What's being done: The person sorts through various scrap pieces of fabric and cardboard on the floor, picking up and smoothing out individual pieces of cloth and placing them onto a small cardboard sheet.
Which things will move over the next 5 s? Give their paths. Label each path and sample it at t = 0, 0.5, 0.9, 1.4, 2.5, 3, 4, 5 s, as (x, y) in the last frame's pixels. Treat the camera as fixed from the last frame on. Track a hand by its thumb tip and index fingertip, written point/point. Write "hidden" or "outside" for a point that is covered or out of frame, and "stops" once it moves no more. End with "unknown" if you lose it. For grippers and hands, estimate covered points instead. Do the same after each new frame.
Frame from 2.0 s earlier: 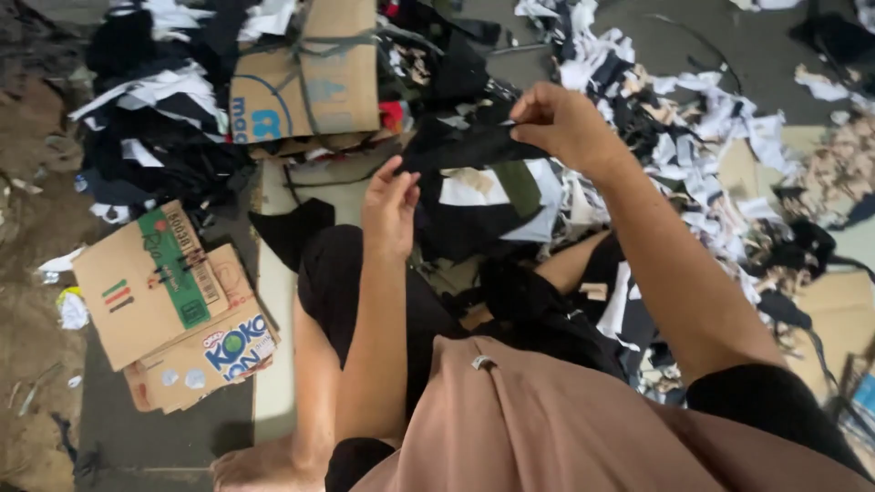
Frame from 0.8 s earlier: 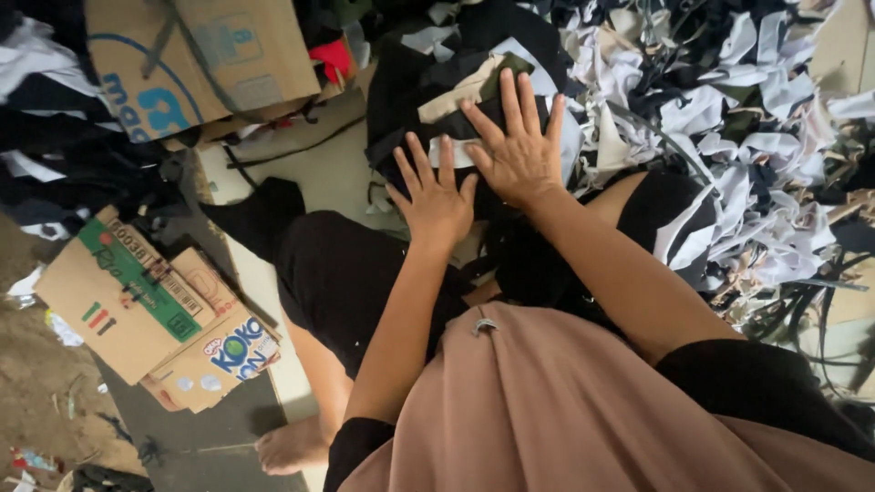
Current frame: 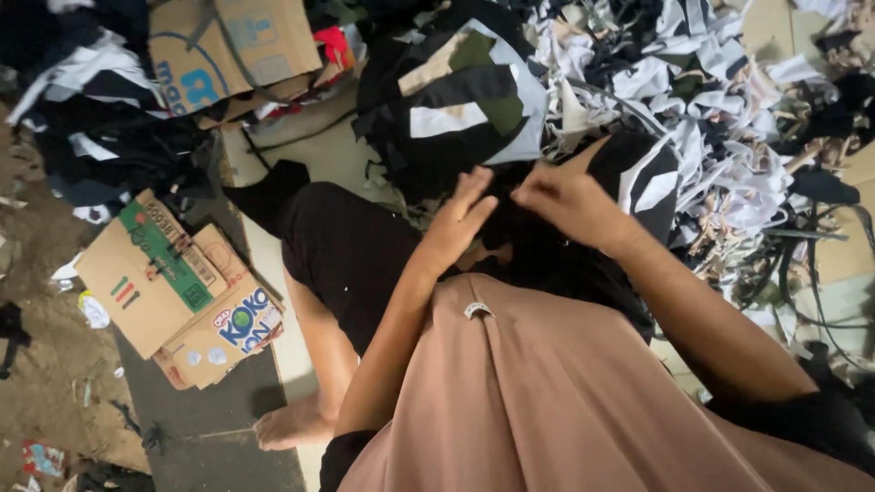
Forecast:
black fabric scrap: hidden hidden hidden (478, 221) (480, 193) (480, 193) (419, 66) (443, 53)
left hand: (493, 200)/(487, 170) (490, 209)/(490, 180) (462, 198)/(464, 175) (434, 214)/(434, 196) (477, 194)/(468, 169) (464, 212)/(455, 191) (369, 121)/(367, 109) (389, 68)/(395, 41)
right hand: (508, 197)/(510, 192) (536, 195)/(532, 185) (505, 209)/(517, 198) (479, 226)/(495, 220) (485, 196)/(469, 177) (489, 199)/(490, 182) (428, 14)/(451, 25) (427, 74)/(430, 33)

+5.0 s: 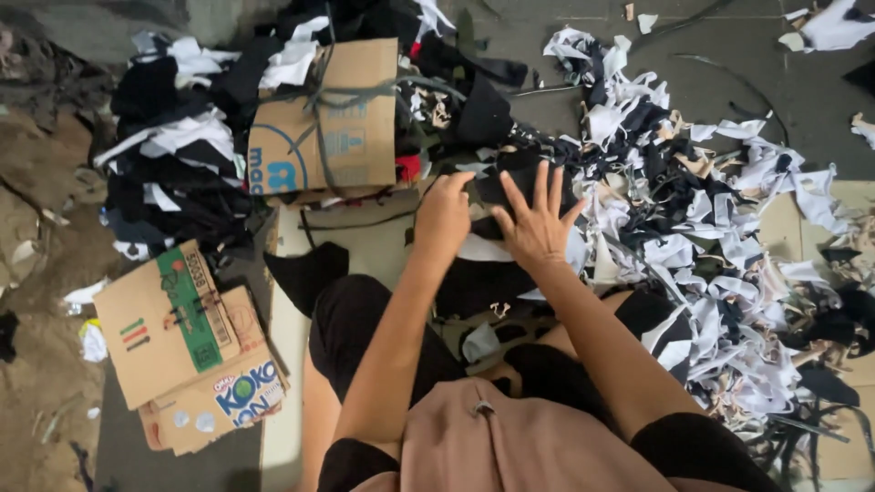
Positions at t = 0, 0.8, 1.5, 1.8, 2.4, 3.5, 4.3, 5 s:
black fabric scrap: (503, 178) (494, 189) (527, 224) stops
olive green fabric strip: hidden hidden (487, 281) (501, 280) (492, 237) (553, 309) stops
left hand: (464, 195)/(474, 174) (463, 241)/(468, 209) (480, 235)/(480, 208) (498, 223)/(501, 194) (474, 243)/(463, 212) (663, 325)/(650, 275) (755, 387)/(745, 346) (746, 376)/(737, 337)
right hand: (495, 206)/(504, 172) (490, 214)/(499, 181) (487, 307)/(490, 306) (494, 302)/(496, 295) (475, 267)/(482, 231) (659, 314)/(685, 280) (747, 352)/(771, 332) (719, 350)/(722, 349)

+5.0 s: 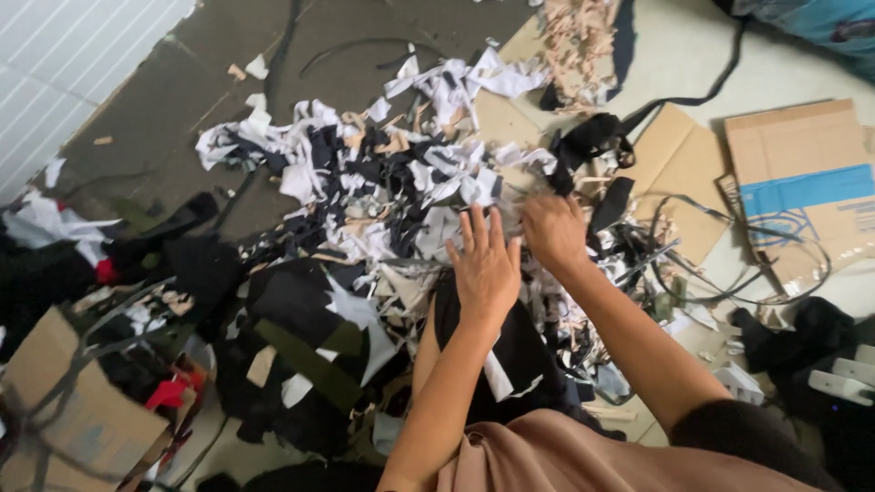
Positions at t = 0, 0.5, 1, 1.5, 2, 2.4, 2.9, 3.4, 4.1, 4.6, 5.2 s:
small plain cardboard sheet: (677, 180) (677, 180) (677, 180) (677, 180) (635, 170) (632, 162) (436, 180) (314, 330) (273, 376) (290, 363) (299, 336)
long black fabric strap: (591, 141) (570, 160) (554, 136) stops
left hand: (516, 240)/(494, 213) (519, 243)/(498, 211) (528, 236)/(508, 204) (641, 234)/(626, 203) (630, 228)/(605, 206) (580, 218)/(560, 195) (337, 337)/(335, 300) (312, 402)/(285, 392) (319, 382)/(285, 372) (350, 380)/(311, 368) (358, 377)/(318, 369)
right hand: (521, 216)/(525, 211) (502, 261)/(498, 240) (587, 217)/(612, 193) (631, 207)/(635, 175) (662, 207)/(670, 199) (656, 216)/(667, 204) (541, 216)/(525, 189) (355, 304)/(372, 286) (284, 367)/(256, 336) (293, 371)/(275, 340) (322, 358)/(303, 324)

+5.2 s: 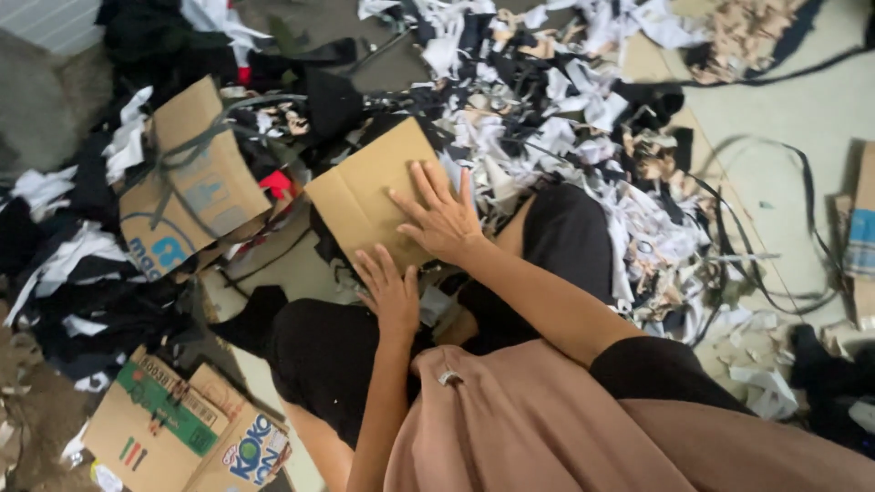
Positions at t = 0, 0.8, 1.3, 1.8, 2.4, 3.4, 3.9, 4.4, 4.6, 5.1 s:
small plain cardboard sheet: (383, 201) (399, 220) stops
narrow black fabric strip: hidden (675, 114) (657, 131) (523, 217) (357, 279) (401, 251) (416, 243) stops
left hand: (413, 267)/(379, 247) (573, 179)/(552, 141) (578, 189)/(563, 149) (518, 226)/(521, 207) (282, 286)/(283, 271) (332, 292)/(332, 283) (331, 292)/(326, 283) (437, 259)/(425, 232) (543, 252)/(534, 212) (599, 260)/(599, 234)
right hand: (394, 230)/(388, 193) (594, 144)/(599, 112) (626, 154)/(634, 141) (516, 235)/(520, 198) (458, 258)/(452, 247) (460, 204)/(474, 203) (440, 196)/(435, 173) (438, 261)/(439, 259) (534, 241)/(533, 227) (637, 265)/(648, 265)

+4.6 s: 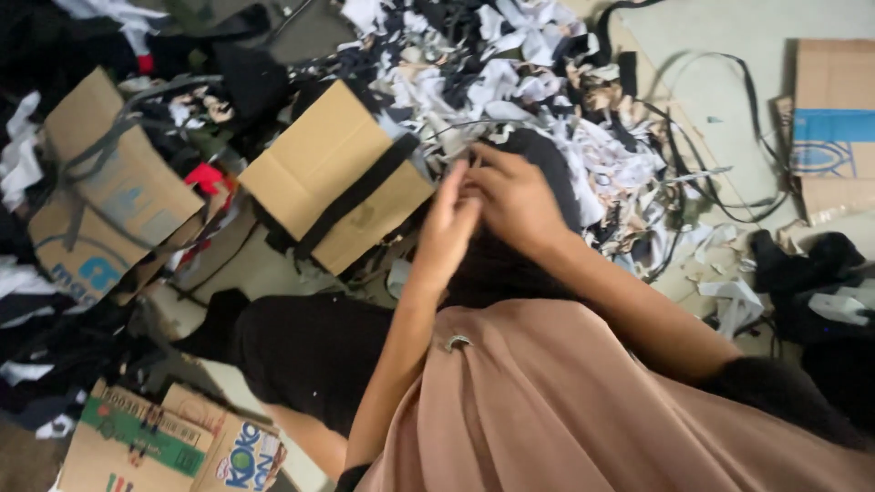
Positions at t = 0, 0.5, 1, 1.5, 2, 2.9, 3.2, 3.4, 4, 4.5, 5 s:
thin white fabric strip: hidden (580, 183) (470, 240) (264, 218) (105, 351) (293, 244) (311, 290) stops
triangular black fabric piece: (253, 79) (253, 79) (253, 79) (253, 79) (253, 79) (253, 79) (253, 79) (284, 138) (282, 145) (276, 198) (270, 203)
left hand: (478, 198)/(464, 159) (536, 197)/(533, 172) (466, 269)/(465, 246) (321, 283)/(335, 269) (270, 285)/(270, 259) (302, 247)/(256, 228) (320, 228)/(283, 201) (306, 203)/(261, 181) (288, 150)/(253, 132) (218, 234)/(202, 222) (238, 229)/(244, 202)
right hand: (469, 189)/(464, 174) (576, 197)/(587, 195) (476, 233)/(475, 255) (340, 129)/(346, 131) (203, 280)/(198, 273) (368, 125)/(373, 93) (298, 140)/(292, 136) (280, 135)/(275, 134) (278, 153)/(260, 140) (300, 143)/(303, 137) (304, 221)/(252, 181)

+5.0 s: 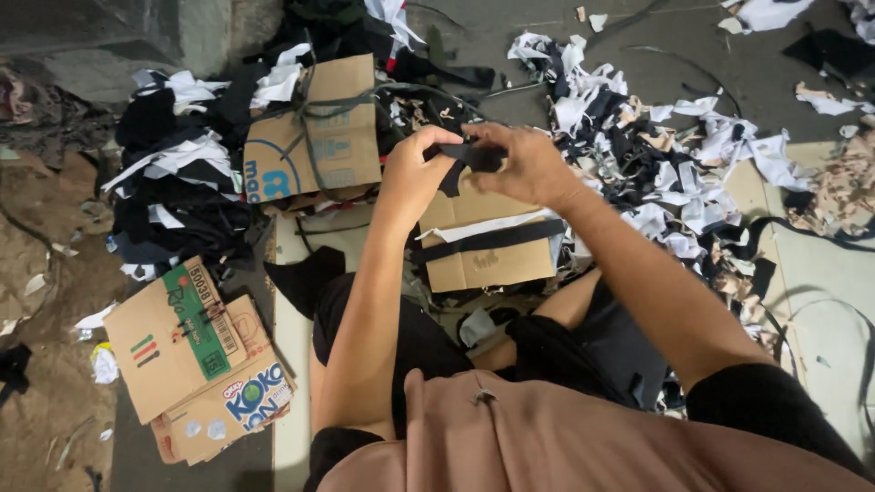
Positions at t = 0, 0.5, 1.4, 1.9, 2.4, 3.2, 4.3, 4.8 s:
triangular black fabric piece: (468, 157) (479, 198) (481, 218) (479, 211) (467, 215) (480, 158) stops
bunch of dark fabric scraps: (342, 27) (342, 27) (342, 27) (342, 27) (342, 27) (342, 27) outside (696, 104)
left hand: (450, 156)/(465, 141) (431, 208)/(435, 205) (474, 253)/(454, 226) (473, 243)/(450, 216) (474, 249)/(460, 221) (395, 62)/(364, 6) (533, 89)/outside (675, 215)/(706, 135)
right hand: (474, 187)/(463, 135) (529, 194)/(524, 196) (480, 259)/(475, 229) (477, 253)/(468, 224) (479, 251)/(476, 223) (422, 82)/(427, 26) (531, 48)/(538, 26) (687, 167)/(707, 164)

